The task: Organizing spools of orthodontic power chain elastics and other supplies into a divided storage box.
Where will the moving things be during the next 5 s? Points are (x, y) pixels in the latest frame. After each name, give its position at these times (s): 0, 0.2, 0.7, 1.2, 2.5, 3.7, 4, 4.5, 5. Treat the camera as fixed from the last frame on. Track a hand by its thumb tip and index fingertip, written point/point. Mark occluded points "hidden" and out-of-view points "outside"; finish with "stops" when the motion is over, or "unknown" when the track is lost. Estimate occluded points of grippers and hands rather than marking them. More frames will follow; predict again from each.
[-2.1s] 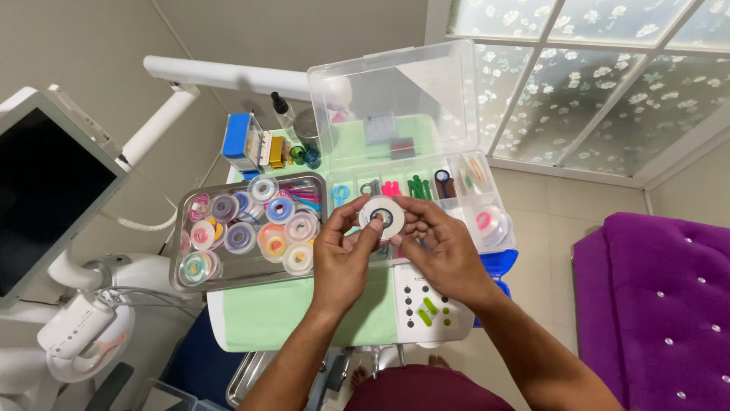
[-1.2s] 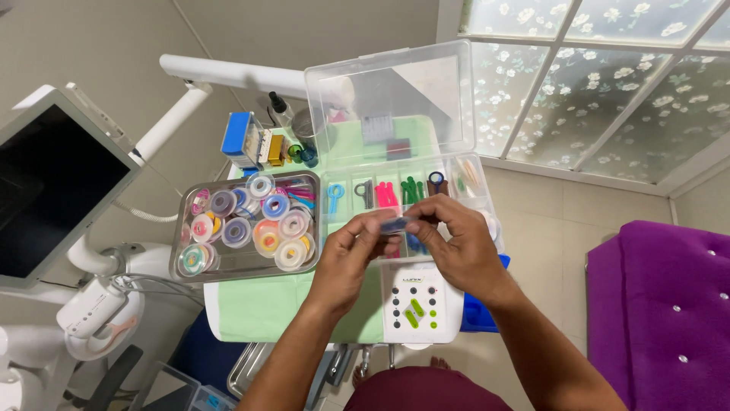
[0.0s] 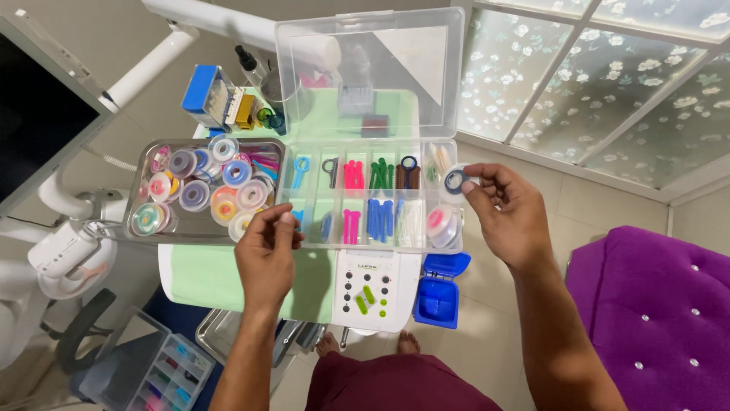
clear spool of dark blue power chain: (455, 182) (451, 179) (370, 190) (329, 209) (312, 212) stops
clear spool of light blue power chain: (224, 148) (224, 148) (224, 148) (224, 148) (224, 148) (190, 158) (187, 162) (185, 164) (190, 168)
left hand: (288, 217)/(291, 210) (257, 221)/(262, 215) (201, 228)/(204, 218) (171, 217)/(174, 209) (211, 223)/(210, 208) (188, 173)/(193, 144) (198, 170)/(203, 144) (186, 168)/(181, 132) (193, 174)/(195, 146)
right hand: (467, 186)/(465, 174) (463, 184)/(462, 171) (382, 193)/(379, 181) (340, 212)/(339, 202) (262, 205)/(262, 192) (191, 181)/(189, 131) (185, 164)/(185, 144) (194, 165)/(192, 144) (201, 171)/(203, 157)

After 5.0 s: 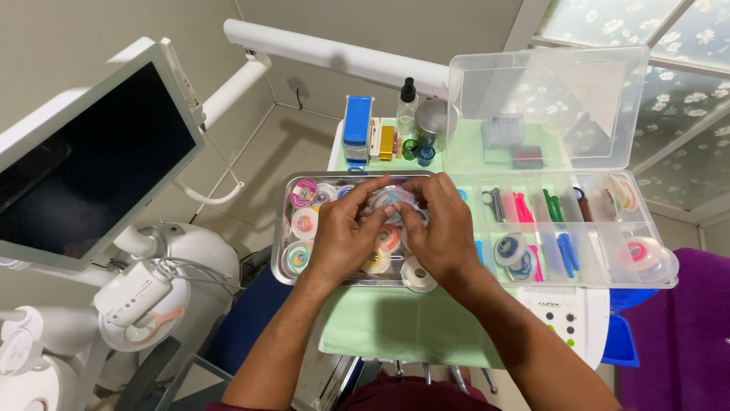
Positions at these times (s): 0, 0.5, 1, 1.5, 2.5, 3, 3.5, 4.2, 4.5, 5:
clear spool of light blue power chain: (391, 203) (392, 205) (395, 207) (395, 207) (391, 205) (436, 214) (493, 219) (528, 220) (538, 224) (557, 227)
left hand: (392, 210)/(389, 179) (390, 211)/(387, 184) (392, 213)/(389, 187) (397, 212)/(394, 181) (386, 208)/(375, 188) (431, 214)/(424, 191) (492, 225)/(478, 207) (517, 229)/(503, 193) (525, 231)/(514, 201) (541, 236)/(527, 205)
right hand: (401, 207)/(409, 191) (405, 211)/(403, 195) (404, 211)/(412, 191) (407, 210)/(415, 192) (420, 210)/(412, 184) (465, 229)/(453, 196) (510, 238)/(516, 214) (543, 221)/(557, 200) (549, 227)/(562, 206) (565, 232)/(573, 205)

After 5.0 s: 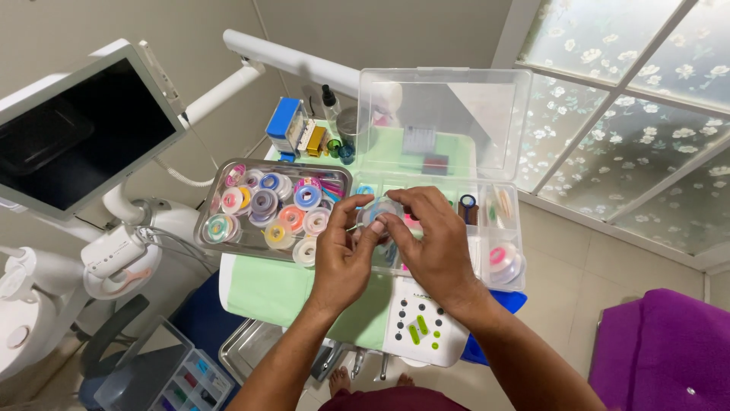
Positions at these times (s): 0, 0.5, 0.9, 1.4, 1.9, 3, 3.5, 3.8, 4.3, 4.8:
clear spool of light blue power chain: (382, 213) (383, 215) (382, 224) (394, 252) (499, 252) (382, 251) stops
left hand: (379, 223)/(373, 196) (383, 224)/(380, 193) (378, 234)/(380, 204) (395, 259)/(386, 220) (353, 238)/(351, 215) (238, 217)/(238, 206) (208, 215)/(209, 200) (218, 210)/(207, 185) (222, 194)/(229, 177) (233, 186)/(239, 178)
right hand: (386, 218)/(392, 195) (388, 219)/(395, 201) (383, 230)/(393, 210) (410, 264)/(412, 227) (497, 249)/(503, 229) (369, 227)/(377, 214) (314, 232)/(322, 217) (276, 222)/(278, 204) (271, 226)/(264, 206) (261, 208)/(265, 184)

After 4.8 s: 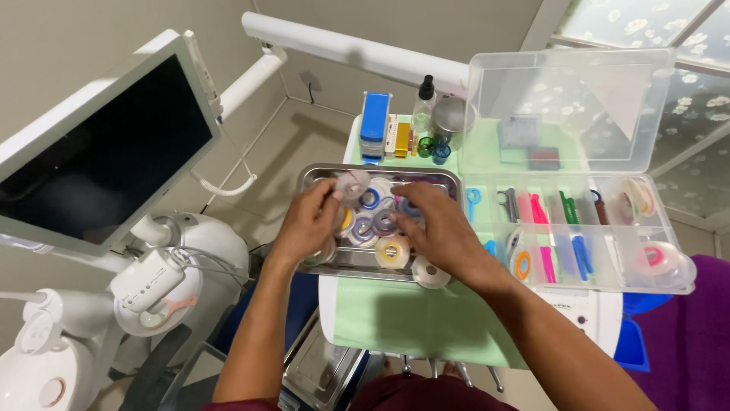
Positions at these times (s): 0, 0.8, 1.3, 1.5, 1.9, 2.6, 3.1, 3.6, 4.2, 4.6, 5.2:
clear spool of light blue power chain: (522, 265) (522, 265) (522, 265) (522, 265) (522, 265) (522, 265) (523, 257) (525, 250) hidden hidden hidden
clear spool with magenta label: (351, 185) (521, 228) (517, 229) (519, 230) (519, 230) (607, 241) (567, 246) (538, 238) (560, 237) (539, 240) (521, 237)
left hand: (339, 194)/(340, 183) (525, 243)/(524, 202) (520, 242)/(512, 202) (522, 242)/(511, 203) (523, 246)/(512, 206) (540, 266)/(533, 234) (527, 257)/(511, 223) (514, 234)/(511, 230) (525, 259)/(530, 228) (525, 260)/(515, 228) (522, 265)/(509, 245)
right hand: (392, 221)/(393, 193) (538, 236)/(558, 219) (561, 229)/(550, 202) (561, 230)/(548, 198) (555, 240)/(547, 209) (626, 259)/(637, 231) (576, 251)/(583, 234) (541, 240)/(547, 225) (579, 244)/(579, 220) (546, 241)/(556, 243) (536, 244)/(540, 236)

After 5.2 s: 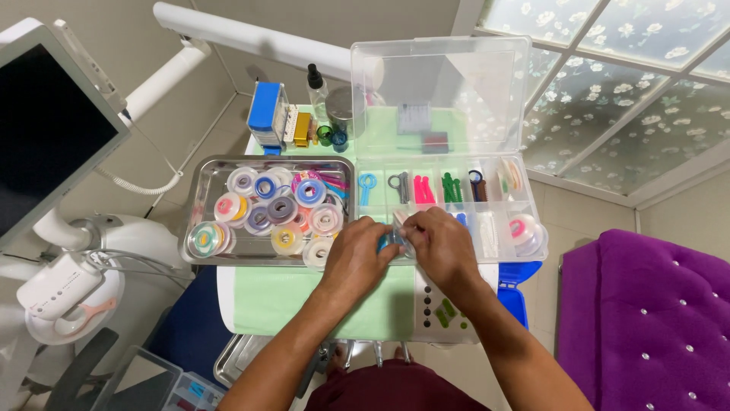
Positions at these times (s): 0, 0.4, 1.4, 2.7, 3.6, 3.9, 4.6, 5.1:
left hand: (400, 249)/(391, 231) (400, 251)/(388, 228) (395, 243)/(388, 225) (395, 250)/(386, 224) (410, 240)/(406, 222) (520, 249)/(517, 233) (511, 193)/(510, 181) (511, 188)/(491, 193)
right hand: (408, 228)/(414, 220) (409, 240)/(416, 228) (428, 242)/(435, 240) (409, 236)/(416, 223) (530, 237)/(531, 230) (546, 248)/(557, 232) (557, 211)/(559, 202) (520, 175)/(521, 168)

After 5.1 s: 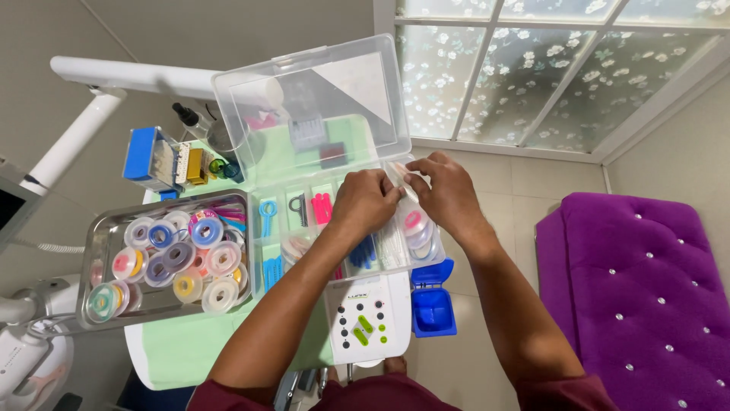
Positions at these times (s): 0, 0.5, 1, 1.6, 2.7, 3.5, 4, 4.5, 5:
clear spool of teal power chain: (102, 303) (102, 303) (102, 303) (102, 303) (103, 302) (134, 273) (220, 267) (240, 263) (246, 281)
left hand: (402, 191)/(387, 198) (397, 193)/(390, 203) (371, 181)/(365, 199) (183, 244)/(192, 248) (118, 314)/(90, 284) (90, 271)/(137, 259) (197, 261)/(231, 260) (230, 283)/(231, 248) (211, 296)/(216, 284)
right hand: (408, 176)/(409, 169) (416, 176)/(410, 167) (411, 180)/(412, 160) (395, 184)/(402, 174) (340, 218)/(351, 219) (205, 301)/(196, 282) (241, 259)/(234, 243) (257, 262)/(256, 235) (261, 295)/(266, 286)

